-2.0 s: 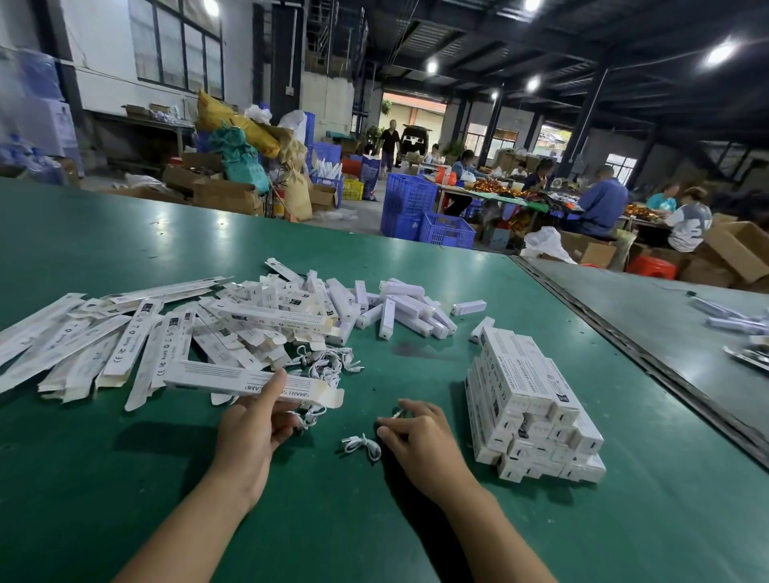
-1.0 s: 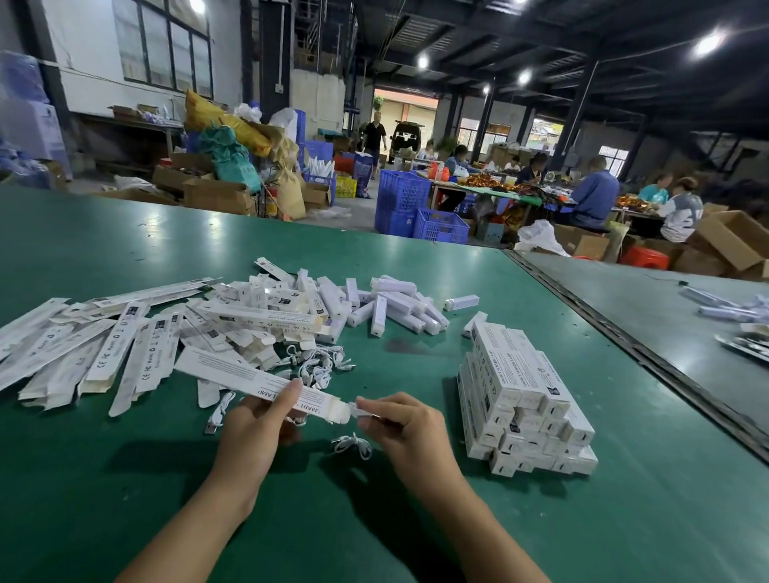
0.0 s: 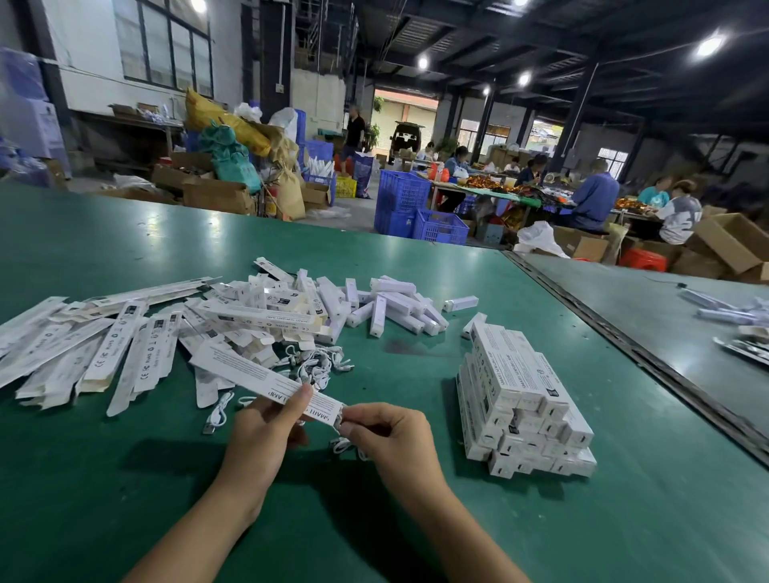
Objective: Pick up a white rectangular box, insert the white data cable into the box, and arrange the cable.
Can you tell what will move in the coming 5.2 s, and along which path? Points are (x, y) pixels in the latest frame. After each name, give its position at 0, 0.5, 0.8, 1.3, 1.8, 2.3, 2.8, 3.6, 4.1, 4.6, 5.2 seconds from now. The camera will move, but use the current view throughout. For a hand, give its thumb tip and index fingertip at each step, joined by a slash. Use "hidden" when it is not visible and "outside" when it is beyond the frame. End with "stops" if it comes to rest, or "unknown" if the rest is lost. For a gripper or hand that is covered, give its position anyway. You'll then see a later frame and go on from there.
long white printed box: (269, 383) (284, 390) (276, 384) (278, 386) (277, 386) (263, 384) (259, 384) (262, 385) (269, 384) (284, 387) (267, 384)
coiled white data cable: (348, 447) (348, 447) (348, 445) (347, 444) (346, 444) (354, 444) (363, 461) (368, 434) (371, 416) (375, 418) (360, 415)
left hand: (305, 388)/(313, 401) (316, 394)/(324, 405) (310, 388)/(314, 410) (312, 390)/(318, 411) (306, 385)/(311, 407) (288, 379)/(293, 409) (286, 378)/(294, 408) (287, 378)/(296, 410) (297, 382)/(303, 407) (312, 390)/(317, 406) (295, 381)/(306, 400)
right hand: (336, 431)/(334, 419) (349, 419)/(368, 422) (329, 446)/(344, 440) (341, 452)/(349, 423) (336, 443)/(351, 424) (336, 449)/(361, 442) (342, 471)/(334, 429) (385, 458)/(362, 440) (361, 425)/(362, 416) (356, 424)/(368, 422) (345, 426)/(354, 418)

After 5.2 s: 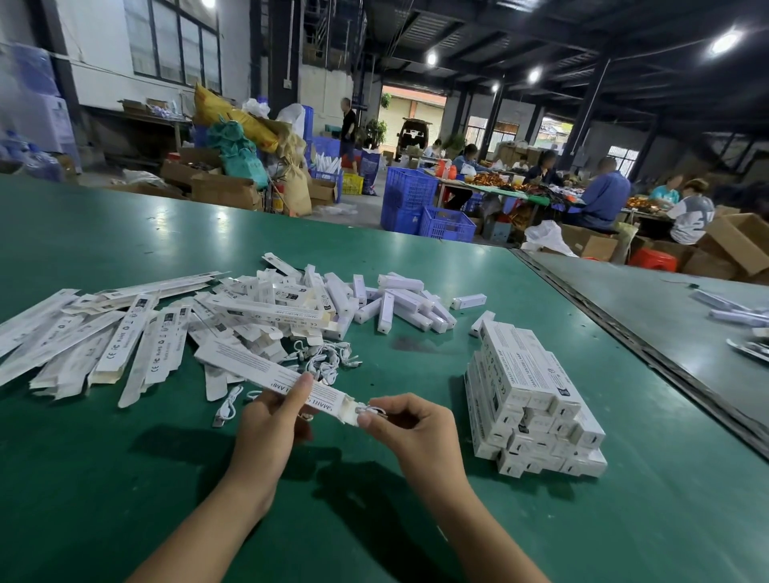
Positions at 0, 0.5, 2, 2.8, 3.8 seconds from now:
long white printed box: (276, 379) (283, 380) (289, 372) (324, 381) (332, 386)
coiled white data cable: (369, 411) (360, 412) hidden hidden (366, 455)
left hand: (304, 376)/(315, 395) (313, 378)/(318, 397) (300, 370)/(315, 407) (346, 411)/(339, 373) (347, 411)/(349, 395)
right hand: (354, 421)/(363, 414) (360, 418)/(362, 403) (348, 437)/(342, 425) (350, 435)/(351, 416) (350, 427)/(360, 417)

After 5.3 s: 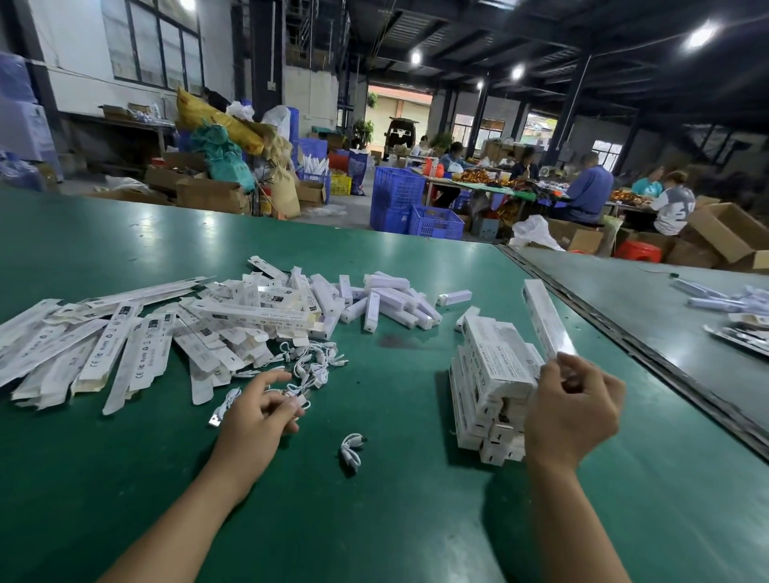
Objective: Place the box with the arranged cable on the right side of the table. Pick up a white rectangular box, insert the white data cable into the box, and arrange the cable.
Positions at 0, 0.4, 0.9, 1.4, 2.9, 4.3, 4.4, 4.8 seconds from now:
long white printed box: (549, 325) (541, 350) (533, 344) (538, 357) stops
long white printed box: hidden hidden hidden hidden (295, 394) (327, 382) stops
left hand: (295, 399)/(295, 379) (292, 400)/(294, 380) (291, 398)/(297, 398) (186, 377)/(174, 348) (266, 364)/(283, 347) (352, 408)/(343, 359) (346, 406)/(345, 363) (350, 422)/(350, 376)
right hand: (551, 362)/(556, 352) (550, 371)/(553, 365) (500, 370)/(501, 362) (394, 399)/(396, 392) (334, 440)/(331, 419) (356, 403)/(334, 420) (352, 402)/(338, 417) (350, 415)/(359, 423)

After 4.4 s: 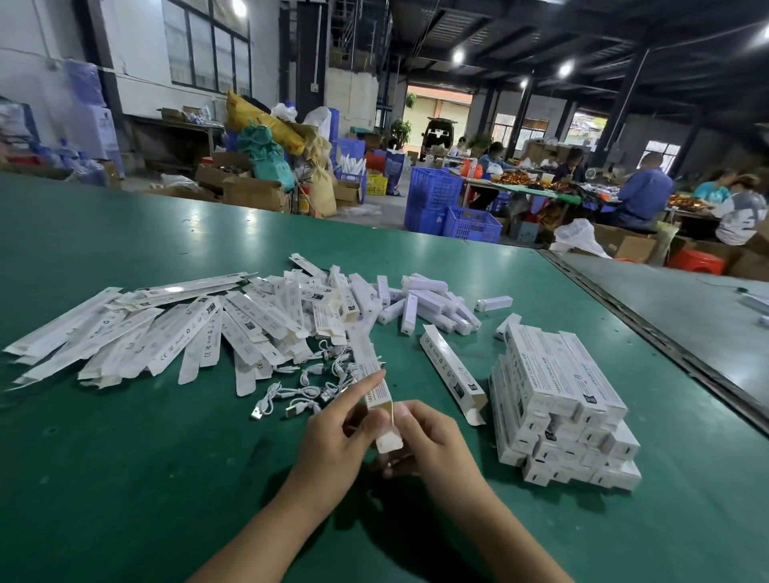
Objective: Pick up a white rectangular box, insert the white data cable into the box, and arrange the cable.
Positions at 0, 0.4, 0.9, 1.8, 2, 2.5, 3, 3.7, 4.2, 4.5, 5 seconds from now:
long white printed box: (374, 387) (374, 388) (375, 389) (362, 379) (365, 378) (370, 378) (375, 391) (380, 391) (393, 424) stops
left hand: (390, 412)/(388, 366) (395, 429)/(393, 380) (395, 419)/(391, 380) (377, 399)/(397, 390) (380, 405)/(400, 395) (390, 424)/(407, 414) (403, 451)/(402, 421) (397, 436)/(398, 417) (366, 401)/(392, 411) (373, 394)/(395, 417) (372, 392)/(385, 426)
right hand: (393, 407)/(377, 420) (392, 421)/(399, 428) (393, 441)/(387, 424) (392, 422)/(390, 411) (391, 426)/(392, 417) (389, 434)/(395, 422) (389, 440)/(393, 431) (393, 428)/(392, 429) (385, 446)/(393, 402) (383, 441)/(389, 416) (377, 450)/(386, 410)

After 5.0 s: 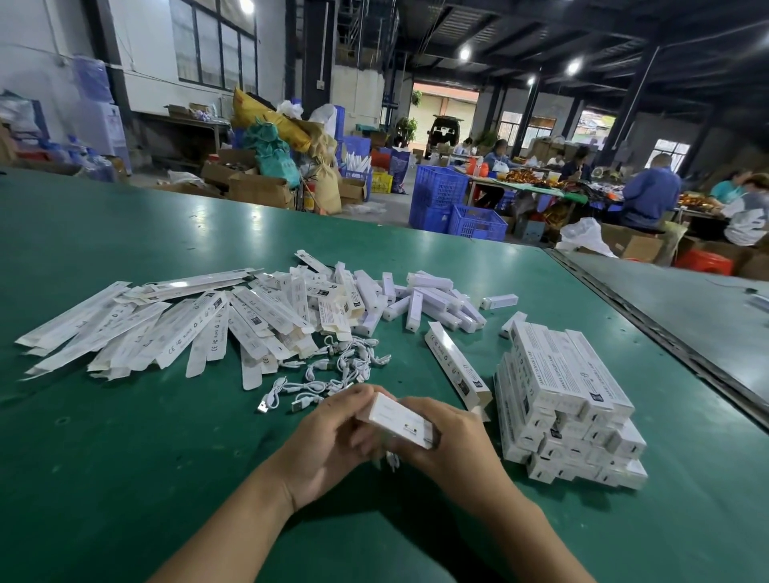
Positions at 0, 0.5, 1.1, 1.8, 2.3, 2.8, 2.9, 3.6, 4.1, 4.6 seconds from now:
coiled white data cable: (393, 459) (393, 459) (393, 459) (393, 459) (393, 459) (393, 459) (393, 459) (393, 459) (393, 459) (391, 440)
long white printed box: (400, 421) (361, 399) (348, 376) (341, 368) (341, 369) (307, 364) (310, 365) (337, 371) (342, 376) (314, 369)
white plastic stick device: (415, 311) (415, 311) (415, 311) (415, 311) (402, 360) (444, 370) (433, 369) (420, 381) hidden hidden
left hand: (379, 387)/(391, 421) (316, 358)/(338, 377) (337, 368)/(328, 360) (318, 357)/(309, 352) (319, 356)/(310, 348) (283, 359)/(277, 350) (289, 358)/(285, 348) (320, 363)/(311, 348) (324, 362)/(316, 349) (293, 355)/(284, 351)
right hand: (382, 445)/(391, 405) (442, 382)/(422, 394) (397, 357)/(420, 328) (381, 340)/(390, 323) (413, 396)/(414, 367) (475, 374)/(489, 361) (469, 372)/(482, 359) (426, 379)/(438, 365) (400, 382)/(407, 357) (377, 439)/(388, 410)

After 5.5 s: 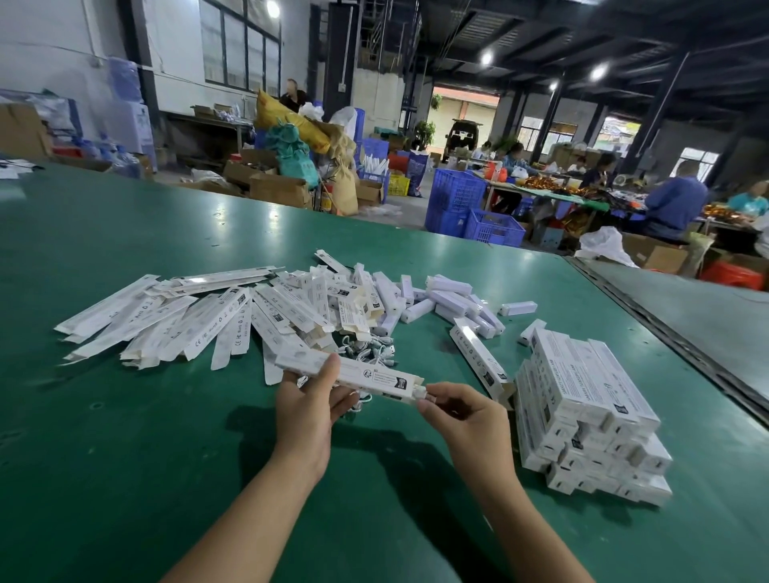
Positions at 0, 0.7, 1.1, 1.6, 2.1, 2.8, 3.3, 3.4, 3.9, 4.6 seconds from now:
long white printed box: (350, 373) (355, 378) (343, 377) (340, 379) (343, 383) (351, 385) (356, 381) (357, 380) (378, 373) (372, 371)
left hand: (334, 359)/(326, 350) (341, 360)/(333, 355) (328, 358)/(321, 364) (331, 361)/(329, 367) (344, 367)/(341, 372) (352, 368)/(354, 372) (366, 381)/(346, 368) (368, 380)/(329, 354) (400, 408)/(398, 374) (395, 392)/(396, 367)
right hand: (416, 405)/(423, 391) (420, 403)/(427, 397) (407, 419)/(406, 407) (393, 421)/(399, 430) (389, 431)/(398, 439) (393, 428)/(396, 424) (399, 417)/(399, 419) (399, 417)/(400, 421) (410, 412)/(415, 415) (400, 418)/(390, 400)

